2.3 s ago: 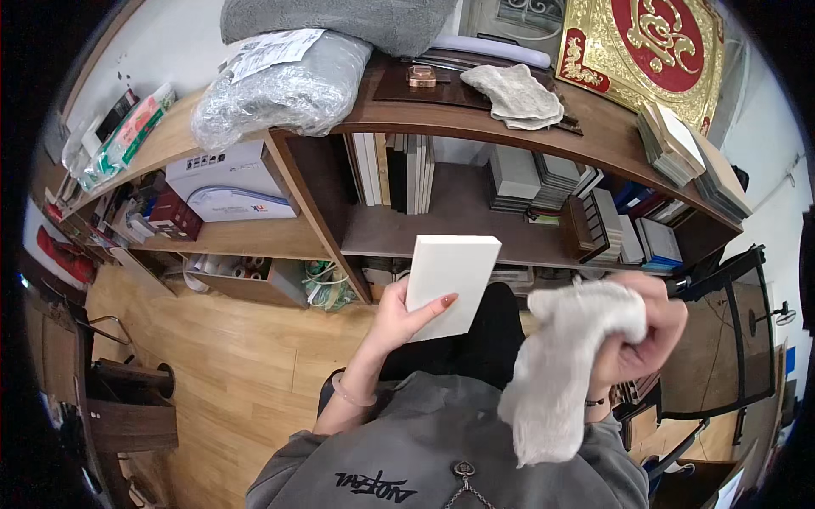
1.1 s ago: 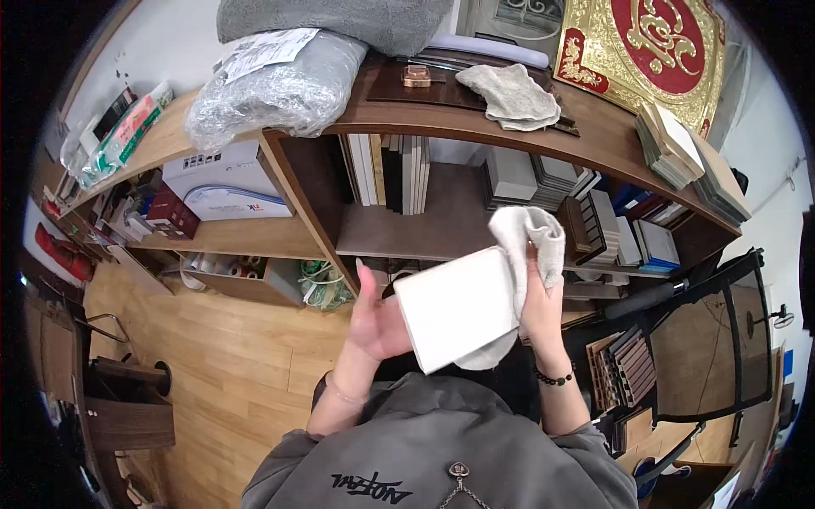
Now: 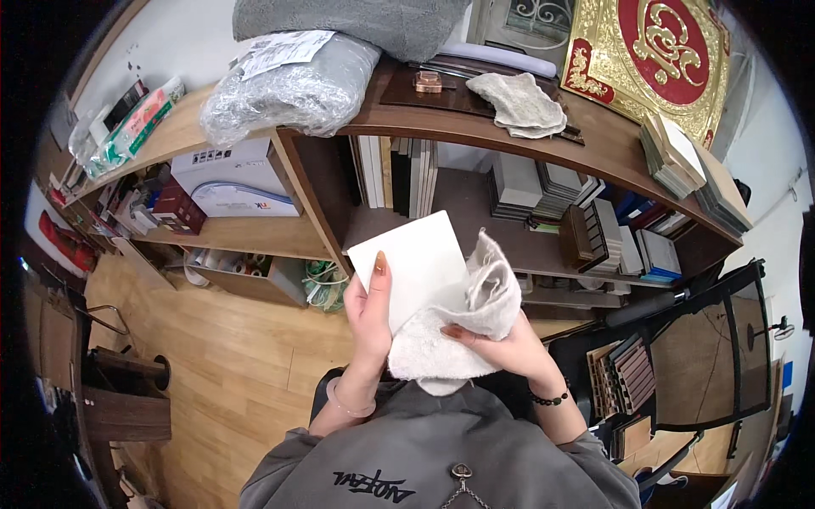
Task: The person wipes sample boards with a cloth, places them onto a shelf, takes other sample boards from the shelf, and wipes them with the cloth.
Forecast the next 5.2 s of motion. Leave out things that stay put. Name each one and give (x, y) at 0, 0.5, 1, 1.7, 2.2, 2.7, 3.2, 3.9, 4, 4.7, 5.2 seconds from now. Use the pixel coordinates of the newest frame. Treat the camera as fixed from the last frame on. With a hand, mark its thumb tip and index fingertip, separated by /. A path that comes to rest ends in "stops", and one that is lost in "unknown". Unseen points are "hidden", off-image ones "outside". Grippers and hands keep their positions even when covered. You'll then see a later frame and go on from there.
white sample board: (414, 270) (449, 324) (446, 331) (445, 313) (445, 301) (439, 265) (423, 278) (403, 235) (407, 235) (382, 246) (423, 286)
white cloth: (458, 321) (478, 298) (499, 289) (468, 326) (542, 230) (530, 272) (522, 251) (410, 294) (413, 305) (420, 291) (464, 270)
left hand: (385, 267)/(400, 260) (407, 275)/(423, 275) (444, 305)/(447, 291) (434, 326)/(438, 296) (406, 267)/(423, 262) (405, 240)/(391, 230) (364, 258)/(429, 236) (363, 269)/(419, 238) (369, 270)/(422, 241) (359, 267)/(415, 239) (383, 283)/(428, 250)
right hand: (459, 321)/(462, 287) (465, 322)/(470, 276) (478, 306)/(495, 260) (487, 315)/(483, 275) (518, 256)/(530, 220) (480, 288)/(484, 261) (525, 289)/(528, 251) (422, 303)/(412, 256) (421, 348)/(396, 313) (433, 340)/(410, 304) (461, 300)/(481, 247)

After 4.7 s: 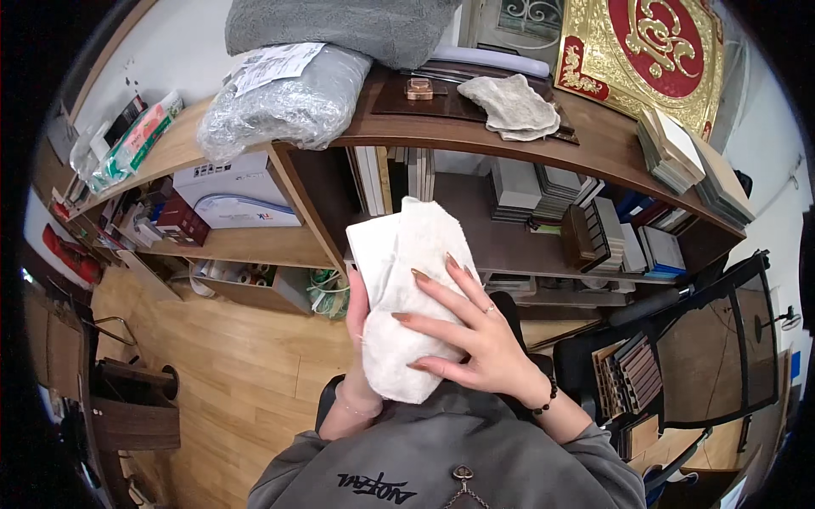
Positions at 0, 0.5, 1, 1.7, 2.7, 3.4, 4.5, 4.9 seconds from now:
white sample board: (379, 255) (422, 295) (430, 281) (434, 279) (517, 192) (531, 201) (526, 203) (509, 184)
white cloth: (418, 299) (462, 277) (463, 305) (486, 285) (487, 317) (486, 314) (487, 312) (524, 258)
left hand: (357, 276)/(412, 246) (381, 292)/(426, 257) (383, 270)/(428, 247) (402, 283)/(423, 264) (491, 185)/(489, 182) (516, 202)/(511, 193) (511, 206)/(502, 192) (505, 215)/(488, 197)
right hand: (432, 347)/(407, 312) (458, 306)/(477, 254) (468, 352)/(460, 311) (465, 298)/(473, 262) (496, 306)/(499, 304) (494, 307)/(500, 304) (494, 303)/(502, 299) (535, 241)/(556, 232)

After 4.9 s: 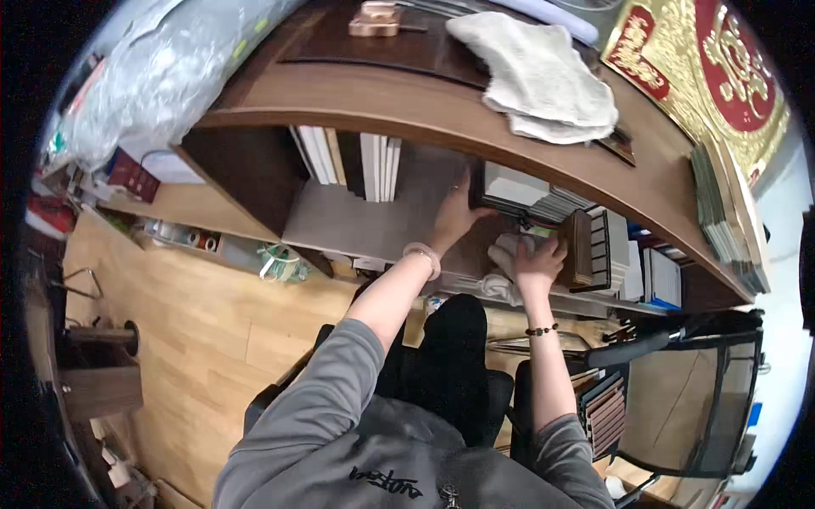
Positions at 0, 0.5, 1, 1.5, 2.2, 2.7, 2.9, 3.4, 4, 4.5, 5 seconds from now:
left hand: (491, 205)/(473, 178) (489, 211)/(475, 184) (487, 208)/(472, 180) (494, 212)/(479, 184) (489, 203)/(470, 175) (490, 206)/(476, 173) (490, 203)/(475, 170) (492, 200)/(475, 164) (461, 173)/(462, 170) (455, 148)/(460, 144) (458, 159)/(462, 160)
right hand: (522, 244)/(549, 237) (521, 203)/(519, 168) (526, 193)/(530, 171) (520, 226)/(533, 215) (488, 226)/(505, 216) (502, 197)/(510, 202) (505, 188)/(513, 187) (494, 193)/(500, 187) (496, 276)/(506, 254) (480, 272)/(494, 253) (485, 272)/(496, 253)

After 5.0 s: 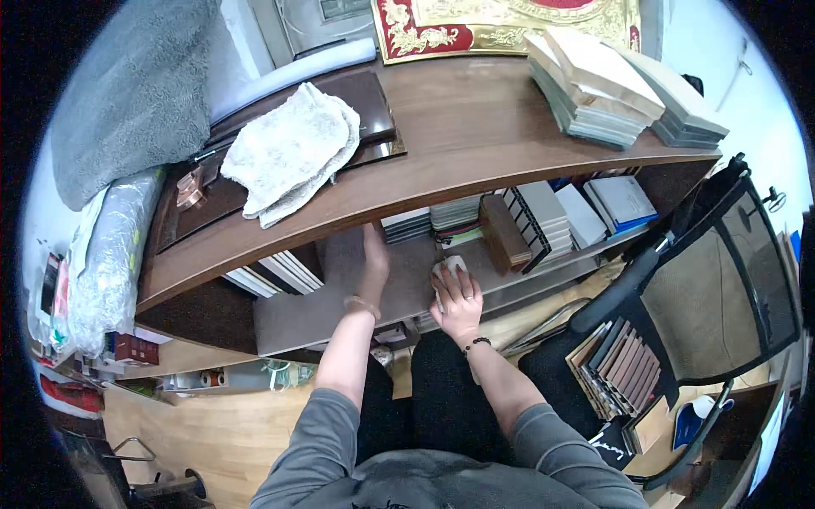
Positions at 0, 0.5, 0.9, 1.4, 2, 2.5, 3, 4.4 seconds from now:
white cloth: (448, 275) (484, 315) (523, 328) (509, 347) (336, 324) (359, 114) stops
stained grey cloth: (292, 150) (292, 150) (292, 150) (292, 150) (292, 150) (292, 150) (266, 143) (169, 404)
white sample board: (596, 64) (596, 64) (596, 64) (596, 64) (592, 61) (505, 52) (197, 423) (235, 437)
left hand: (362, 217)/(374, 214) (624, 97)/(623, 40) (611, 120)/(610, 56) (513, 367)/(512, 332) (311, 392)/(322, 274) (221, 233)/(383, 121) (154, 453)/(176, 387) (177, 439)/(187, 397)
right hand: (437, 300)/(437, 278) (528, 294)/(501, 284) (563, 316)/(544, 299) (582, 309)/(551, 278) (559, 73)/(660, 77) (544, 209)/(690, 42) (254, 182)/(263, 118) (220, 431)/(169, 428)

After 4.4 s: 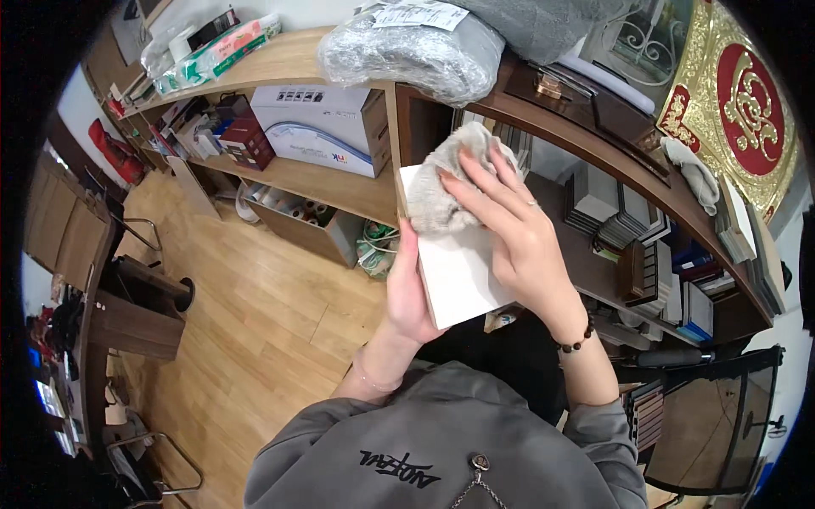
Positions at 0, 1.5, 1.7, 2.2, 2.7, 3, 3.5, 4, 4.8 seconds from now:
stained grey cloth: (456, 181) (562, 295) (558, 283) (548, 282) (521, 283) (594, 256) (481, 278) (513, 248) (524, 301)
white sample board: (456, 255) (465, 233) (496, 240) (509, 248) (503, 223) (503, 259) (499, 246) (487, 257) (492, 236)
left hand: (390, 215)/(457, 192) (431, 215)/(473, 208) (466, 237)/(501, 223) (498, 239)/(481, 213) (482, 252)/(484, 209) (435, 224)/(509, 217) (446, 227)/(495, 210) (431, 225)/(483, 206) (434, 209)/(504, 197)
right hand: (491, 236)/(451, 196) (580, 302)/(574, 277) (594, 273)/(579, 237) (540, 266)/(552, 245) (520, 292)/(537, 257) (604, 253)/(631, 203) (484, 299)/(482, 238) (510, 256)/(512, 192) (540, 287)/(522, 230)

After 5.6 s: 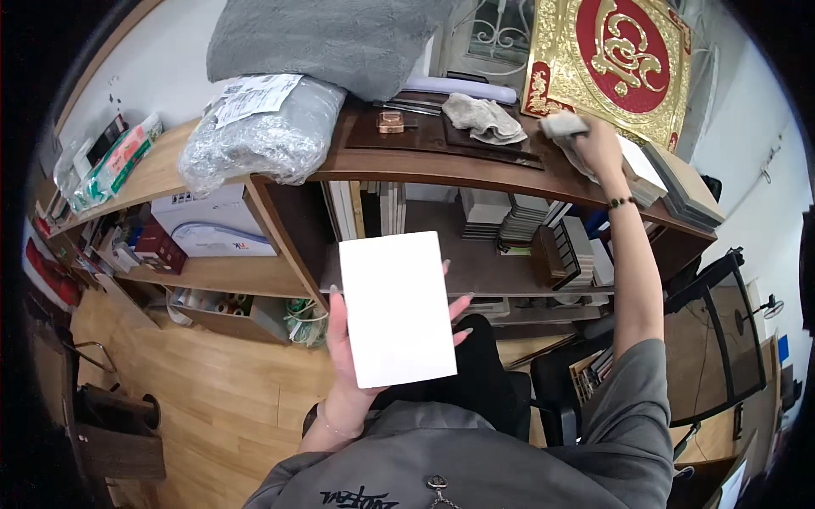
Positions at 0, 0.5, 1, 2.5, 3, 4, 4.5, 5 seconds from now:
white cloth: (569, 137) (385, 336) (392, 370) (529, 303) (450, 320) (429, 297) (486, 291) (431, 269)
white sample board: (397, 308) (390, 261) (385, 301) (392, 309) (403, 307) (359, 289) (367, 293) (417, 331)
left hand: (327, 288)/(408, 253) (352, 313)/(387, 279) (345, 291)/(405, 272) (366, 334)/(402, 293) (400, 329)/(408, 305) (341, 292)/(360, 272) (339, 300)/(357, 280) (397, 317)/(411, 305)
right hand: (577, 134)/(581, 119) (422, 384)/(382, 365) (436, 407)/(393, 394) (512, 322)/(523, 281) (443, 308)/(447, 284) (463, 316)/(450, 287) (509, 283)/(506, 252) (467, 290)/(443, 273)

